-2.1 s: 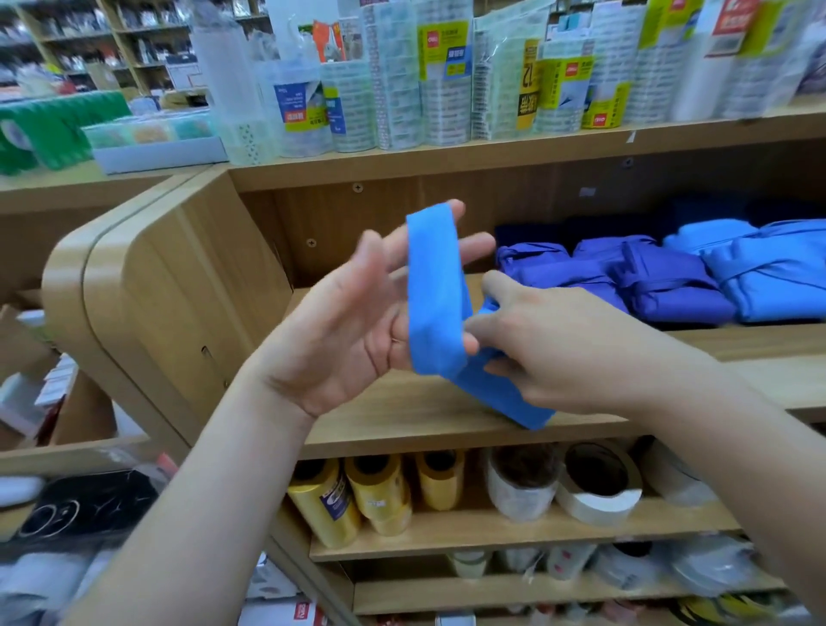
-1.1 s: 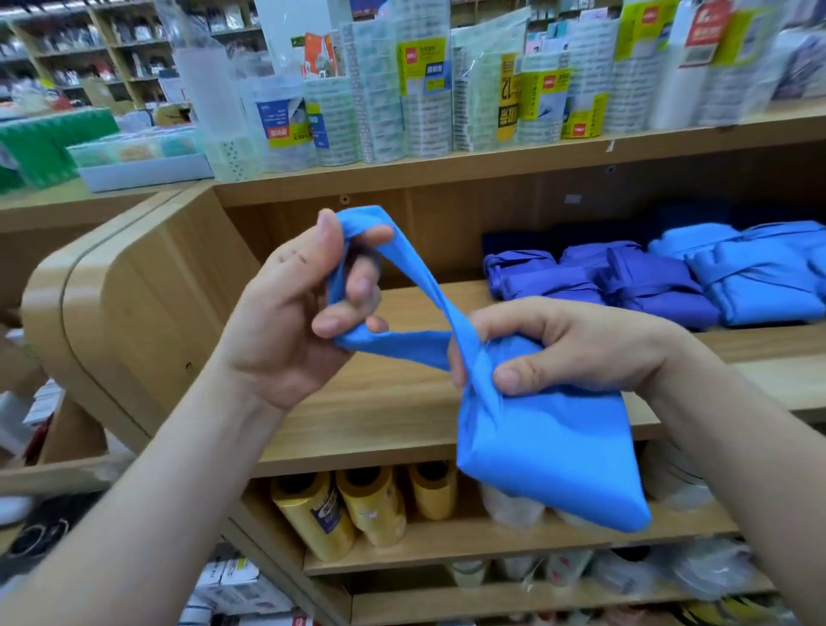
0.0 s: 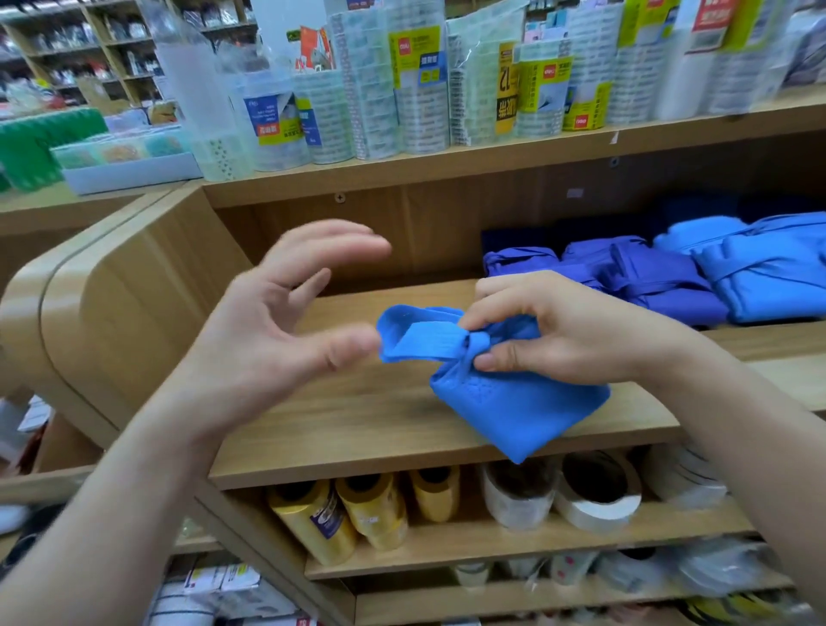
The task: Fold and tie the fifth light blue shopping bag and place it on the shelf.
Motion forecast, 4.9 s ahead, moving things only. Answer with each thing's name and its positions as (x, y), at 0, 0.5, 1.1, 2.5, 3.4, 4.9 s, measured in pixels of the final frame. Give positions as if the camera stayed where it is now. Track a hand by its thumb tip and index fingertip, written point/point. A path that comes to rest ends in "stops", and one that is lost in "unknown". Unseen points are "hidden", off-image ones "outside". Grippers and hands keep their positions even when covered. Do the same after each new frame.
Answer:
light blue shopping bag: (514, 394) (531, 418) (477, 348) (487, 331) (491, 287) (444, 315)
left hand: (390, 351)/(387, 245) (336, 285)/(340, 317) (352, 215)/(443, 218) (487, 353)/(452, 336) (464, 349)/(460, 335) (440, 311)/(408, 290)
right hand: (465, 362)/(454, 349) (503, 371)/(474, 349) (490, 358)/(419, 268) (500, 295)/(500, 280) (476, 287)/(519, 263) (485, 259)/(499, 257)

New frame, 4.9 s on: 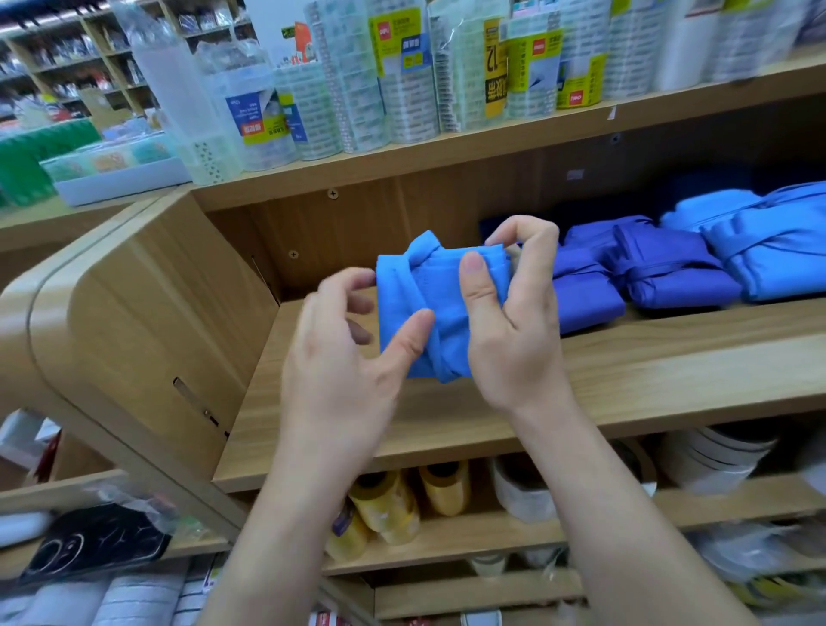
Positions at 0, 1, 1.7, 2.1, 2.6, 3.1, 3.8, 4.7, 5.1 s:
light blue shopping bag: (436, 310) (486, 368) (505, 483) (608, 576) outside outside outside outside outside
left hand: (431, 306)/(398, 286) (461, 361)/(482, 318) (523, 411)/(505, 318) (587, 445)/(581, 414) (770, 520)/(784, 500) outside outside outside outside
right hand: (476, 250)/(491, 247) (494, 264)/(473, 298) (561, 361)/(532, 352) (593, 499)/(597, 415) outside outside outside outside outside

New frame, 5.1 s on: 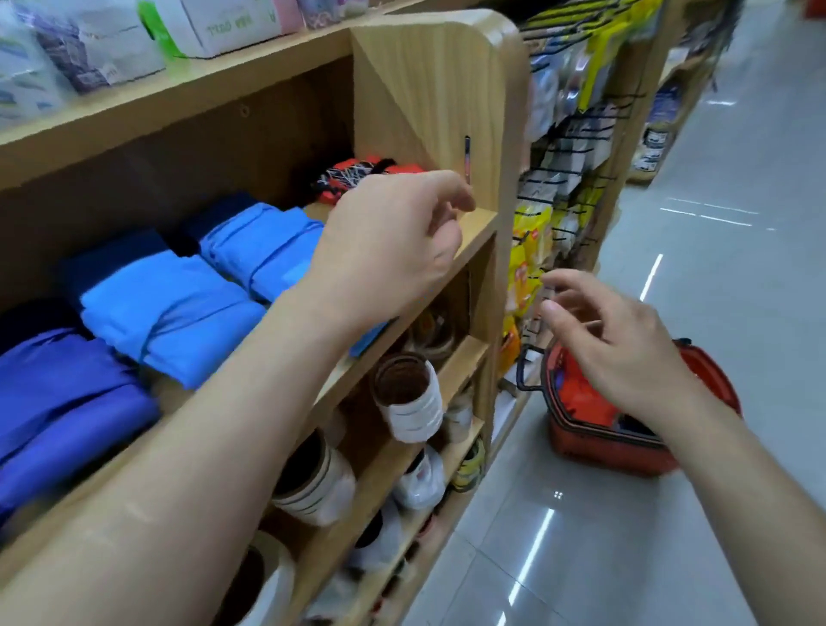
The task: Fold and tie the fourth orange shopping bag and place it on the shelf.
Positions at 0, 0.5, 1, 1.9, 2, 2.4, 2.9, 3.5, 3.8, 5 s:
orange shopping bag with black handles: hidden (604, 386) (604, 386) (598, 389) (600, 390) (619, 362) (626, 317) (692, 308) (676, 313) outside
orange shopping bag with black handles: hidden hidden hidden hidden hidden (652, 363) (700, 323) (715, 272) (715, 272) hidden
left hand: (451, 210)/(472, 197) (637, 403)/(653, 404) (623, 376)/(627, 375) (584, 367)/(578, 360) (585, 371)/(587, 367) (621, 356)/(607, 354) (613, 307)/(623, 302) (661, 280)/(674, 266) (657, 289)/(685, 257) outside
right hand: (543, 304)/(533, 281) (823, 432)/(808, 418) (806, 402)/(810, 391) (617, 374)/(619, 355) (617, 373)/(614, 358) (664, 357)/(663, 357) (724, 299)/(732, 311) (694, 278)/(683, 238) (662, 262)/(663, 259) outside

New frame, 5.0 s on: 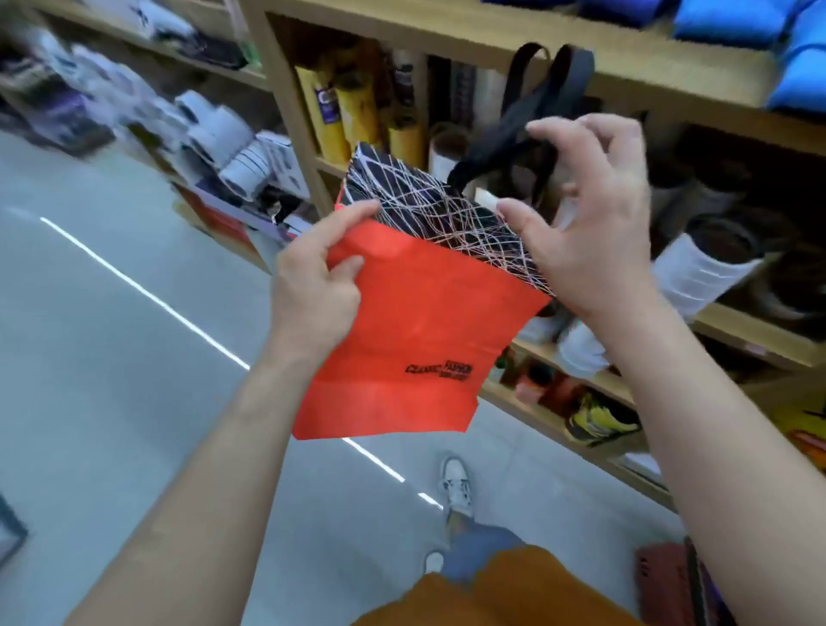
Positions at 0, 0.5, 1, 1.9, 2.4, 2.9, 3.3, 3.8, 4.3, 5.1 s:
orange shopping bag with black handles: (413, 310) (335, 181) outside outside outside outside outside outside outside (400, 15)
left hand: (355, 265)/(379, 201) (215, 156)/(195, 81) outside outside outside outside outside (313, 28)/outside outside outside
right hand: (505, 200)/(539, 134) (447, 139)/(458, 101) outside outside/(448, 18) (406, 8)/(423, 1) outside outside (407, 30)/(439, 1) outside outside

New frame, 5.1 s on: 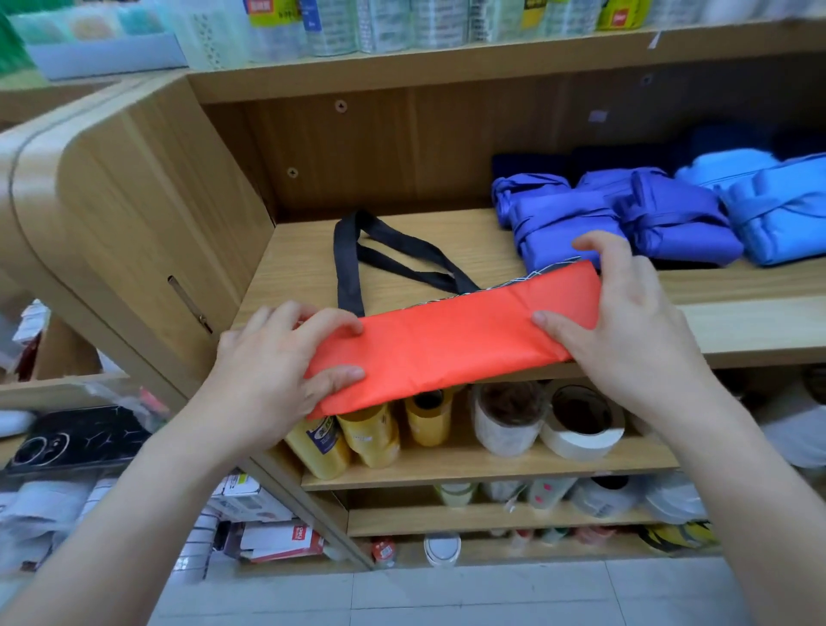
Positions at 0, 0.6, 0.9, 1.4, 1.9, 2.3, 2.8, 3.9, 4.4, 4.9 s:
orange shopping bag with black handles: (452, 338) (450, 350) (427, 329) (423, 352) (411, 271) (422, 291) (439, 303) (424, 287) (483, 298) (541, 304)
left hand: (370, 364)/(361, 324) (458, 344)/(461, 288) (400, 275)/(401, 253) (378, 406)/(415, 319) (401, 304)/(365, 248) (407, 315)/(407, 281) (398, 367)/(420, 309) (407, 283)/(397, 257) (328, 294)/(339, 262) (421, 328)/(418, 304)
right hand: (533, 315)/(573, 245) (466, 262)/(393, 53) (431, 318)/(440, 184) (480, 319)/(429, 313) (427, 294)/(445, 238) (407, 254)/(458, 202) (423, 236)/(422, 232) (387, 251)/(395, 261) (470, 309)/(497, 280) (518, 302)/(512, 268)

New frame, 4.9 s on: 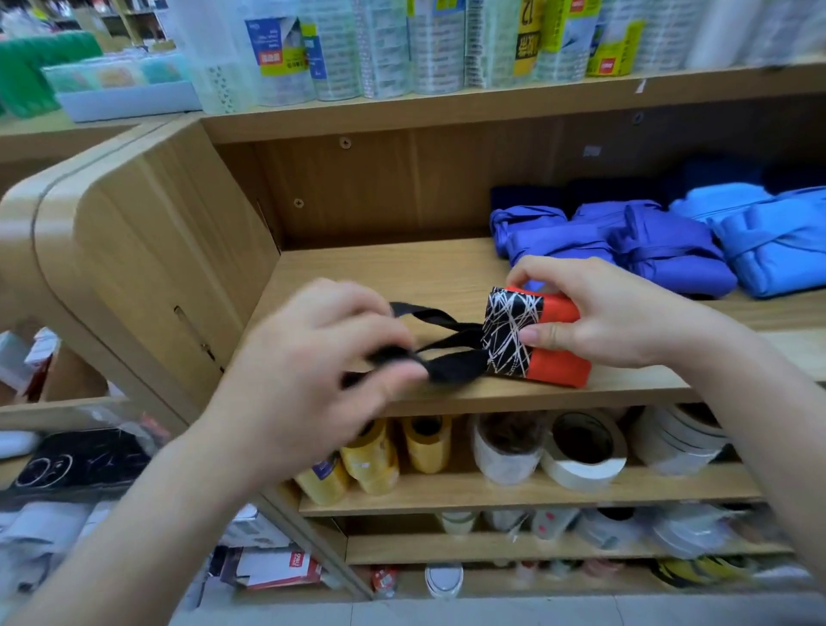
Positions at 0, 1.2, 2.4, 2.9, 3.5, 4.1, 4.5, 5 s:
orange shopping bag with black handles: (532, 338) (598, 304) (637, 319) (547, 336) (505, 376) (526, 364) (616, 353) (555, 373)
left hand: (413, 363)/(411, 337) (527, 333)/(524, 303) (400, 266)/(416, 256) unknown
right hand: (511, 333)/(506, 300) (629, 319)/(600, 275) (623, 342)/(640, 297) (559, 368)/(529, 345) (525, 364)/(461, 370) (534, 358)/(519, 388) (606, 359)/(506, 324) (553, 365)/(451, 289)

